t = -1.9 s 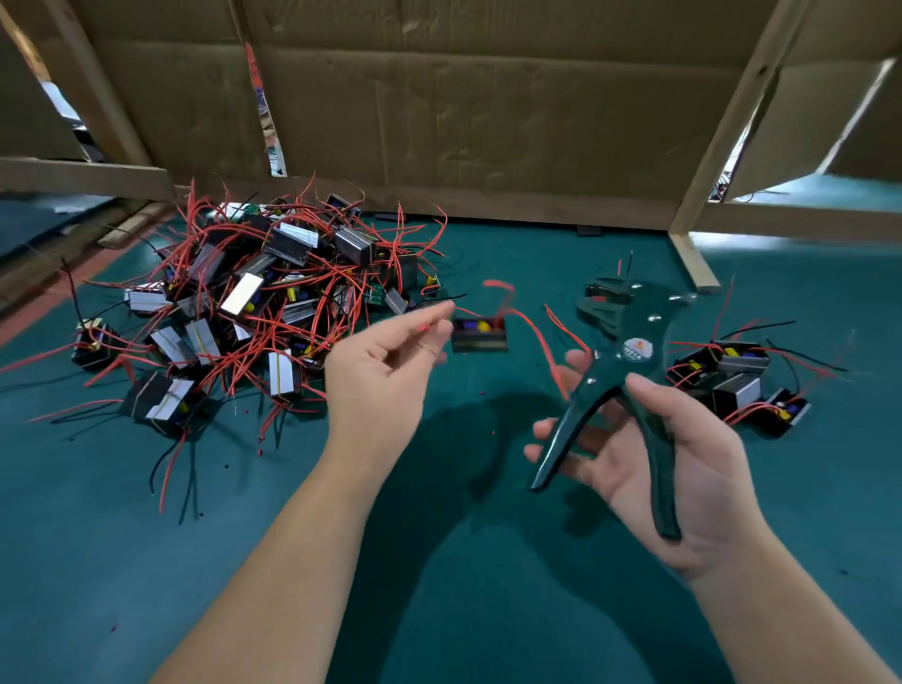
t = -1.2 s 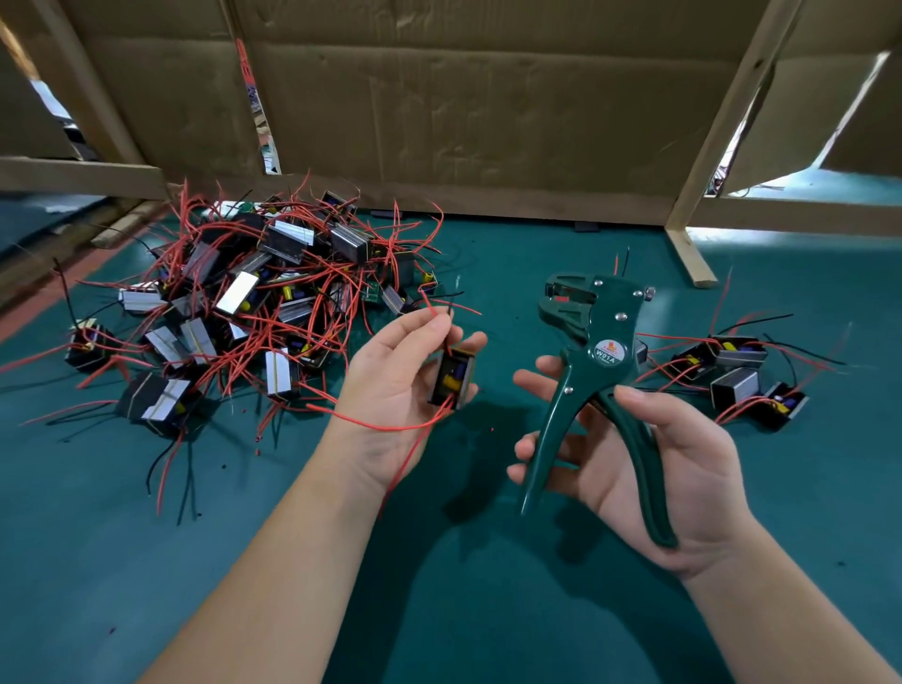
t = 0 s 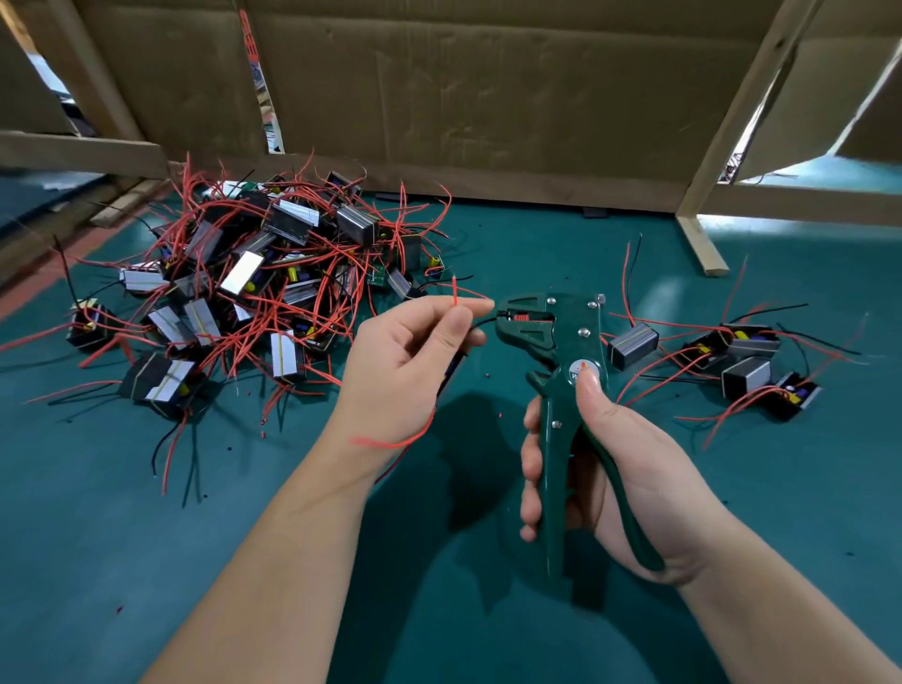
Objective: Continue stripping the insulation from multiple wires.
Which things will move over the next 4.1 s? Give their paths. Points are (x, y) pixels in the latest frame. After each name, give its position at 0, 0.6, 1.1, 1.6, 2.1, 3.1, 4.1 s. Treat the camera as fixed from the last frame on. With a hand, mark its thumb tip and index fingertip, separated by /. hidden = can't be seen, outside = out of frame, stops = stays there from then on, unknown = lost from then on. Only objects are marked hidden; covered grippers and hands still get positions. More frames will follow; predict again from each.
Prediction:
green wire stripper: (575, 384) (565, 386) (560, 387) (554, 390) (563, 388) (565, 389) (561, 380)
black and silver wired module: (451, 369) hidden hidden hidden (435, 352) (433, 349) (479, 372)
left hand: (465, 308)/(491, 307) (467, 318)/(483, 351) (460, 308)/(478, 338) (453, 316)/(451, 350) (460, 325)/(456, 356) (464, 322)/(454, 357) (461, 320)/(480, 343)
right hand: (583, 373)/(524, 429) (573, 419)/(501, 430) (582, 420)/(497, 428) (571, 431)/(487, 427) (566, 421)/(502, 431) (560, 436)/(511, 438) (581, 388)/(484, 396)

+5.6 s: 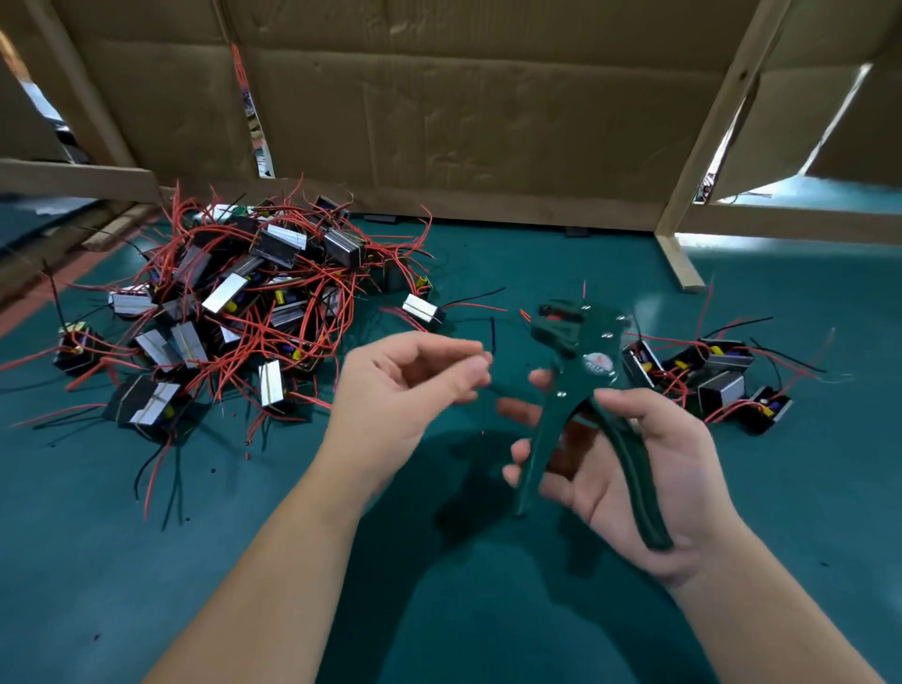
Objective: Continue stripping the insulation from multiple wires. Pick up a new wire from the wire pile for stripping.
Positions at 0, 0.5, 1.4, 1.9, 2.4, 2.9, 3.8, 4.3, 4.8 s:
green wire stripper: (588, 378) (564, 386) (573, 378) (588, 374) (596, 373) (550, 390) (617, 365) (639, 360) (632, 358)
small wired circuit board: (472, 388) (506, 386) (408, 232) (374, 238) stops
black and silver wired module: (421, 310) (421, 310) (421, 310) (436, 309) (447, 350) (390, 345) (554, 348) (594, 336) (583, 330)
small wired circuit board: hidden hidden hidden hidden (437, 446) (436, 427) (432, 447) (395, 273) (404, 257)
left hand: (481, 368)/(484, 355) (448, 326)/(480, 360) (392, 219)/(329, 151) (432, 319)/(438, 294) (466, 327)/(438, 315) (374, 280)/(381, 302) (413, 454)/(479, 410) (414, 288)/(421, 271) (478, 350)/(464, 268)
right hand: (588, 405)/(517, 376) (577, 408)/(491, 390) (597, 423)/(485, 388) (613, 413)/(507, 371) (619, 409)/(512, 368) (575, 422)/(475, 394) (640, 379)/(547, 346) (678, 379)/(582, 342) (666, 378)/(571, 338)

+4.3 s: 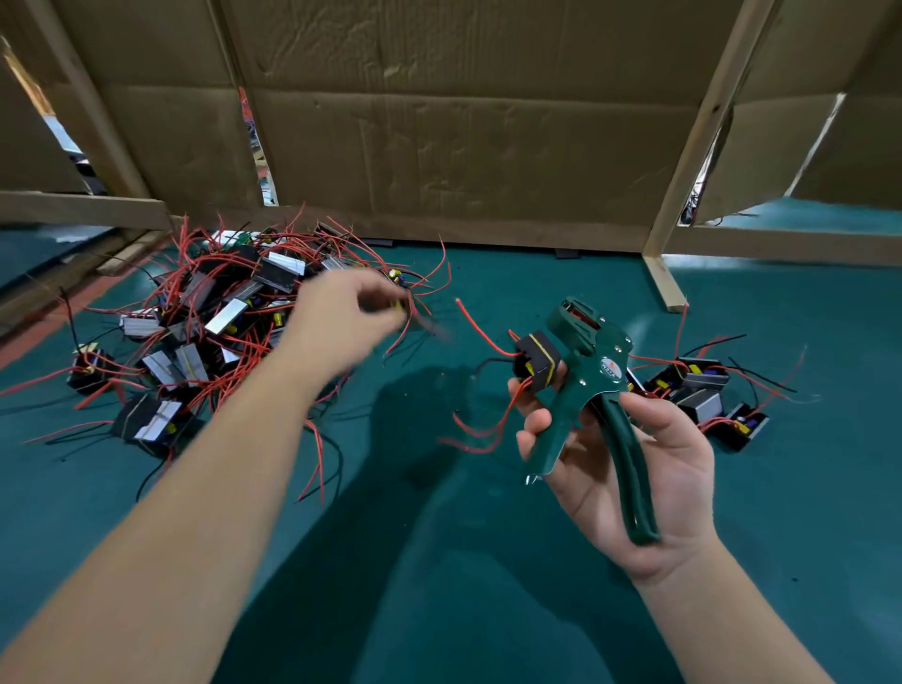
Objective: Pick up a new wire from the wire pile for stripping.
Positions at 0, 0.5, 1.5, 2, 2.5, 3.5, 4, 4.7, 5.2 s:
green wire stripper: (595, 381) (588, 379) (561, 384) (553, 389) (544, 391) (515, 419) (516, 418) (536, 406) (506, 426)
black and silver wired module: (536, 361) (528, 354) (401, 454) (434, 459) hidden hidden hidden hidden hidden
small wired circuit board: (383, 298) (392, 282) stops
left hand: (402, 311)/(408, 295) (458, 370)/(448, 292) (449, 355)/(453, 359) (485, 392)/(489, 400) (455, 365)/(459, 374) (435, 360)/(443, 367) (439, 364)/(449, 366) (417, 348)/(421, 368) (440, 352)/(436, 373)
right hand: (626, 398)/(546, 363) (616, 398)/(537, 360) (567, 430)/(494, 380) (537, 440)/(484, 381) (540, 437)/(477, 394) (495, 476)/(463, 467) (493, 465)/(470, 470) (532, 429)/(480, 438) (477, 476)/(447, 472)

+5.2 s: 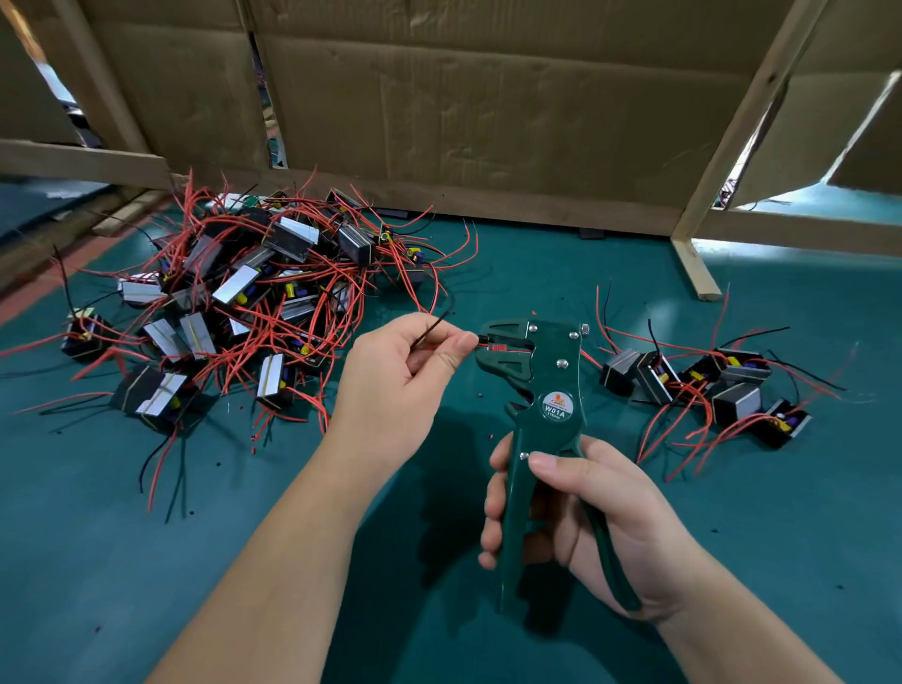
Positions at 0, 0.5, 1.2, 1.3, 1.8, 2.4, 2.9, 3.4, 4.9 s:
green wire stripper: (551, 417) (576, 399) (651, 371) (644, 368) (617, 375) (611, 376) (575, 390) (562, 398) (544, 413)
black and silver wired module: hidden (448, 424) (628, 334) (648, 333) stops
black and silver wired module: (271, 377) (271, 377) (326, 328) (335, 321) (379, 282) (532, 418) (501, 445) (431, 418) hidden
left hand: (474, 333)/(471, 356) (421, 285)/(460, 319) (348, 358)/(343, 312) (335, 387)/(337, 318) (391, 310)/(357, 234) (541, 373)/(520, 390) (509, 359)/(509, 333) (468, 322)/(469, 330) (452, 319)/(464, 353)
right hand: (521, 472)/(482, 464) (546, 423)/(511, 439) (597, 407)/(609, 392) (593, 405)/(603, 389) (569, 430)/(554, 380) (602, 430)/(521, 377) (567, 449)/(492, 392) (570, 453)/(483, 410) (552, 464)/(478, 451)

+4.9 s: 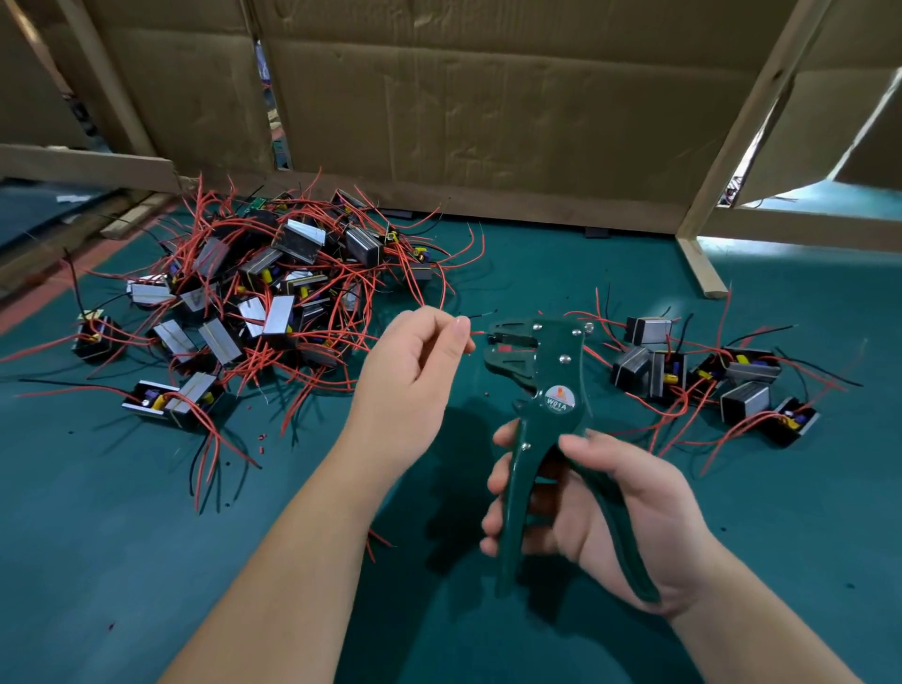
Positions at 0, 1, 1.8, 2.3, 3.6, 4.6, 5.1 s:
green wire stripper: (552, 410) (581, 399) (655, 365) (631, 373) (580, 389) (569, 406) (588, 401)
black and silver wired module: hidden (459, 433) (632, 333) hidden (648, 371) stops
black and silver wired module: (279, 315) (279, 315) (274, 313) (428, 318) (443, 414) stops
left hand: (459, 318)/(471, 352) (430, 288)/(474, 323) (316, 326)/(306, 302) (428, 310)/(406, 290) (473, 324)/(495, 341) (475, 329)/(479, 331) (440, 288)/(468, 335)
right hand: (561, 461)/(487, 449) (570, 414)/(523, 434) (600, 404)/(616, 360) (597, 424)/(575, 374) (572, 459)/(507, 406) (556, 452)/(502, 437) (564, 387)/(533, 446)

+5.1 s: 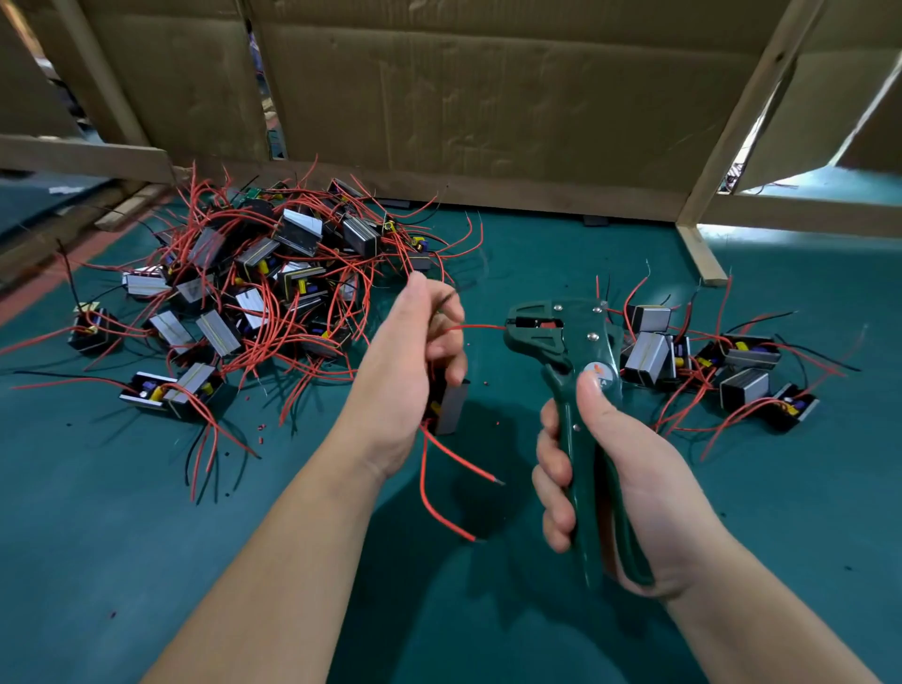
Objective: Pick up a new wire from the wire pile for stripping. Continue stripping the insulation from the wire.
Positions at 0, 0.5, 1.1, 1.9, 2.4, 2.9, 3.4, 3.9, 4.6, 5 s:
green wire stripper: (588, 386) (561, 392) (570, 398) (539, 404) (673, 352) (593, 370) (606, 357) (633, 362) (586, 370) (565, 377)
black and silver wired module: (448, 402) hidden hidden (462, 395) (649, 319) stops
black and silver wired module: (190, 382) (190, 382) (190, 382) (190, 382) (205, 378) (246, 374) (476, 378) (459, 382) (451, 339) (466, 343)
left hand: (438, 274)/(467, 322) (468, 305)/(467, 346) (477, 311)/(483, 356) (450, 310)/(465, 340) (327, 374)/(356, 327) (358, 298)/(367, 284) (484, 363)/(501, 339) (470, 399)/(474, 334) (445, 336)/(443, 329) (464, 337)/(468, 352)
right hand: (564, 372)/(533, 432) (582, 433)/(494, 425) (576, 386)/(512, 439) (574, 411)/(458, 426) (607, 379)/(621, 361) (599, 401)/(513, 377) (605, 344)/(568, 356) (610, 356)/(585, 364) (579, 390)/(528, 376) (593, 407)/(495, 388)

